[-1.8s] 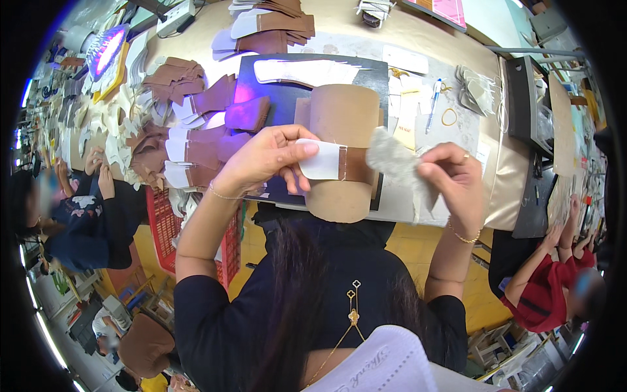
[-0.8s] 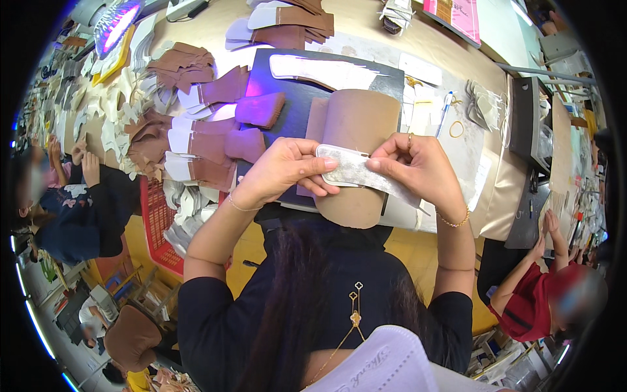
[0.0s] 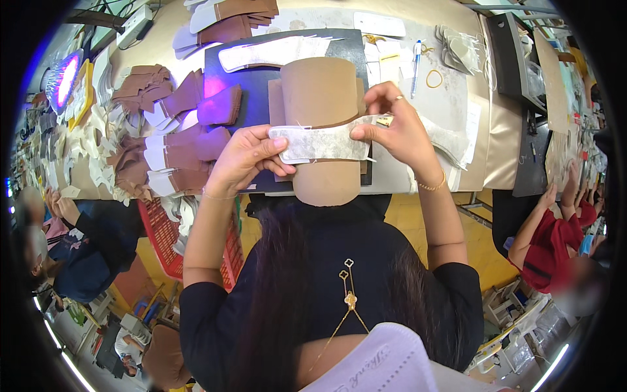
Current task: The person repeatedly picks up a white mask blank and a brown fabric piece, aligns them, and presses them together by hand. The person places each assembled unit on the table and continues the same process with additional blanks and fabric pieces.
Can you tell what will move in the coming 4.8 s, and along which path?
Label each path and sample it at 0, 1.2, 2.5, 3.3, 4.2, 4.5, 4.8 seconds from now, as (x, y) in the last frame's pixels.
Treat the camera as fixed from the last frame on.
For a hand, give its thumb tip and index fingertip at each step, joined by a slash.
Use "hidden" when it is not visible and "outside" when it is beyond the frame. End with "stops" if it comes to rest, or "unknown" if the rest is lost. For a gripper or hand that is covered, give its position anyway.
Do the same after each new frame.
brown and white fabric piece: (318, 144) (273, 43) (182, 95) (316, 129) (314, 137) (315, 136) (321, 141)
grey-white mask blank: (323, 143) (277, 42) (273, 48) stops
grey-white mask blank: hidden hidden (448, 147) (455, 128) (335, 140) stops
left hand: (283, 134)/(294, 135) (227, 45)/(235, 47) (171, 113)/(166, 112) (255, 127)/(256, 115) (267, 106)/(301, 132) (294, 128)/(305, 132) (285, 127)/(296, 130)
right hand: (351, 132)/(367, 98) (441, 133)/(442, 118) (448, 155)/(450, 144) (464, 131)/(462, 125) (331, 129)/(340, 129) (332, 134)/(340, 129) (361, 142)/(360, 112)

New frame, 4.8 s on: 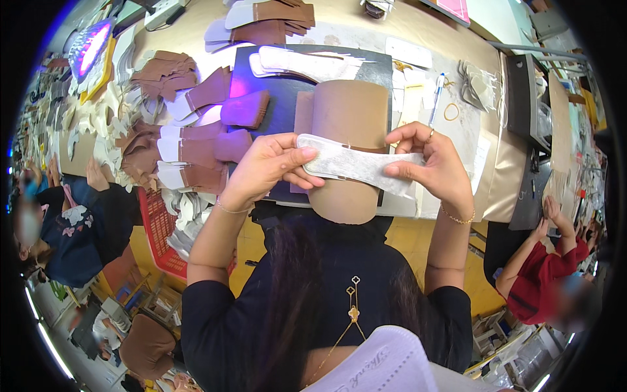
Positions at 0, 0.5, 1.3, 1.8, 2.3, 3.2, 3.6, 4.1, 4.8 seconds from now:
brown and white fabric piece: (345, 164) (341, 162) (341, 165) (313, 69) hidden hidden hidden hidden hidden
grey-white mask blank: (355, 165) (341, 163) (339, 166) (316, 73) (306, 61) stops
grey-white mask blank: hidden hidden hidden hidden (441, 164) (452, 172) (451, 170) (455, 162) (447, 157)
left hand: (313, 146)/(321, 149) (308, 146)/(317, 149) (306, 151)/(310, 156) (262, 66)/(273, 67) (219, 62)/(215, 65) (181, 108)/(166, 107) (179, 106)/(167, 104) (186, 101)/(178, 101) (197, 109)/(191, 107)
right hand: (383, 171)/(385, 141) (376, 157)/(392, 120) (379, 193)/(388, 130) (448, 170)/(450, 155) (453, 175)/(457, 171) (459, 186)/(465, 185) (462, 182)/(466, 181) (462, 176)/(466, 175) (456, 168)/(460, 167)

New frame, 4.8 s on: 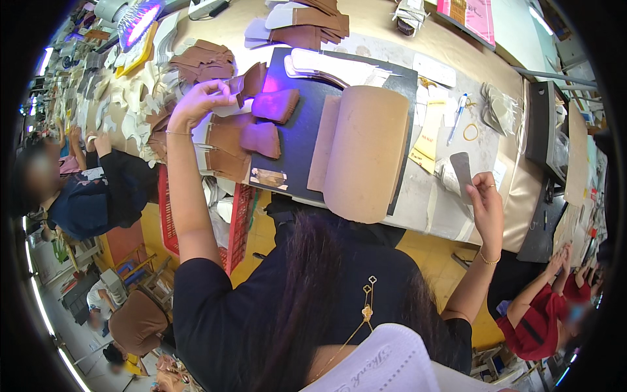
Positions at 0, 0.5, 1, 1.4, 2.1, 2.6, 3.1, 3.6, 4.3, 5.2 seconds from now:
brown and white fabric piece: (244, 84) (236, 94) (359, 157) (356, 157) (362, 164) (358, 163) (329, 142) (358, 125) hidden hidden
grey-white mask blank: (462, 175) (463, 166) (413, 172) (369, 163) (369, 166) (360, 165) (347, 152) (360, 127) (329, 65) (329, 65)
grey-white mask blank: hidden hidden hidden hidden hidden hidden hidden hidden (453, 183) (466, 175)
left hand: (230, 98)/(225, 96) (228, 87)/(224, 83) (326, 114)/(345, 144) (312, 109)/(347, 144) (337, 144)/(344, 149) (333, 144)/(340, 151) (331, 144)/(339, 150) (302, 98)/(316, 102) (218, 84)/(208, 83) (232, 85)/(227, 84)
right hand: (470, 187)/(474, 186) (473, 176)/(476, 175) (433, 173)/(436, 170) (380, 159)/(387, 158) (388, 170)/(393, 150) (391, 161)/(405, 132) (331, 212)/(338, 146) (444, 183)/(451, 165) (466, 195)/(470, 193) (472, 189)/(478, 185)

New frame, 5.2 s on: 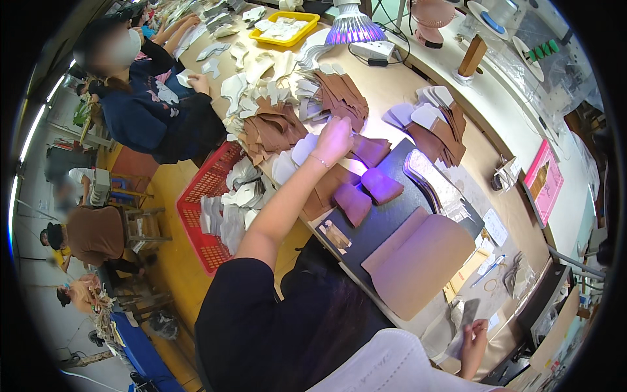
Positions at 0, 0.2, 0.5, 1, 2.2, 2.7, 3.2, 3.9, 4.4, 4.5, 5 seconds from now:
brown and white fabric piece: (368, 149) (368, 150) (369, 149) (371, 149) (374, 141) (372, 141) (375, 145) (344, 106) (505, 254) (515, 272) (496, 304)
grey-white mask blank: (469, 314) (494, 285) (350, 242) (341, 235) (346, 239) (347, 240) (347, 241) (348, 239) (352, 243) (355, 254) (364, 277)
left hand: (348, 134)/(345, 131) (351, 135)/(348, 127) (350, 139)/(347, 126) (359, 142)/(357, 137) (372, 144)/(371, 138) (373, 144)/(372, 141) (374, 145)/(374, 143) (326, 129)/(336, 122) (493, 247)/(506, 246) (506, 270)/(516, 270) (483, 305)/(491, 309)
right hand: (468, 326)/(474, 325) (479, 294)/(489, 282) (372, 253)/(379, 247) (358, 236)/(362, 231) (365, 236)/(366, 230) (366, 237)/(365, 231) (367, 238)/(365, 231) (367, 235)/(366, 230) (370, 246)/(366, 235) (369, 250)/(365, 242) (366, 265)/(356, 259)

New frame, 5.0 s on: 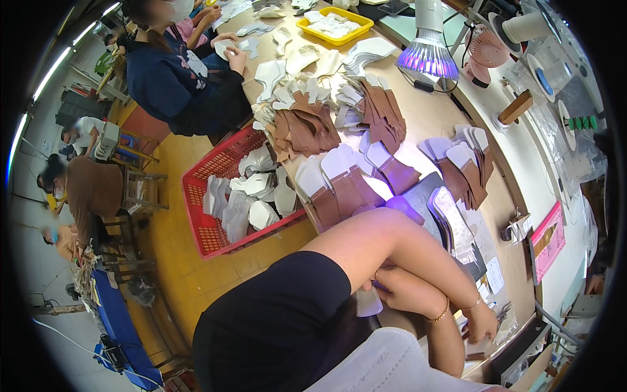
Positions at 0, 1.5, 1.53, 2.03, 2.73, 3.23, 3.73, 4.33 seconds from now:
grey-white mask blank: (368, 302) (359, 312) (363, 315) (350, 301) (363, 290) hidden hidden hidden
left hand: (467, 346)/(472, 351) (456, 322)/(462, 324) (456, 322)/(462, 324) (456, 321)/(461, 323) (462, 315)/(467, 316) (474, 303)/(478, 304) (482, 305)/(486, 305) (481, 324)/(483, 324)
right hand: (373, 290)/(365, 283) (367, 307)/(363, 302) (363, 308)/(360, 303) (360, 304)/(360, 297) (366, 293)/(361, 285) (370, 292)/(360, 284) (375, 293)/(364, 285) (380, 302)/(366, 295)

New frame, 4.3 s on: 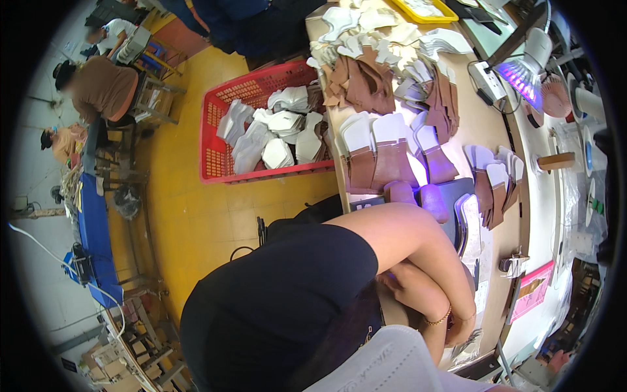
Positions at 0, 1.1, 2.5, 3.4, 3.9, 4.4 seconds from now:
brown and white fabric piece: hidden hidden hidden hidden (489, 323) (424, 312)
grey-white mask blank: hidden hidden (365, 267) (362, 267) (407, 307) outside
left hand: (457, 338)/(457, 339) (443, 349)/(443, 348) (437, 348)/(435, 345) (436, 355)/(434, 353) (497, 313)/(489, 316) (432, 294)/(425, 294)
right hand: (384, 283)/(372, 271) (380, 279)/(373, 263) (374, 277)/(370, 257) (377, 276)/(370, 259) (412, 309)/(410, 303) outside/(445, 387)

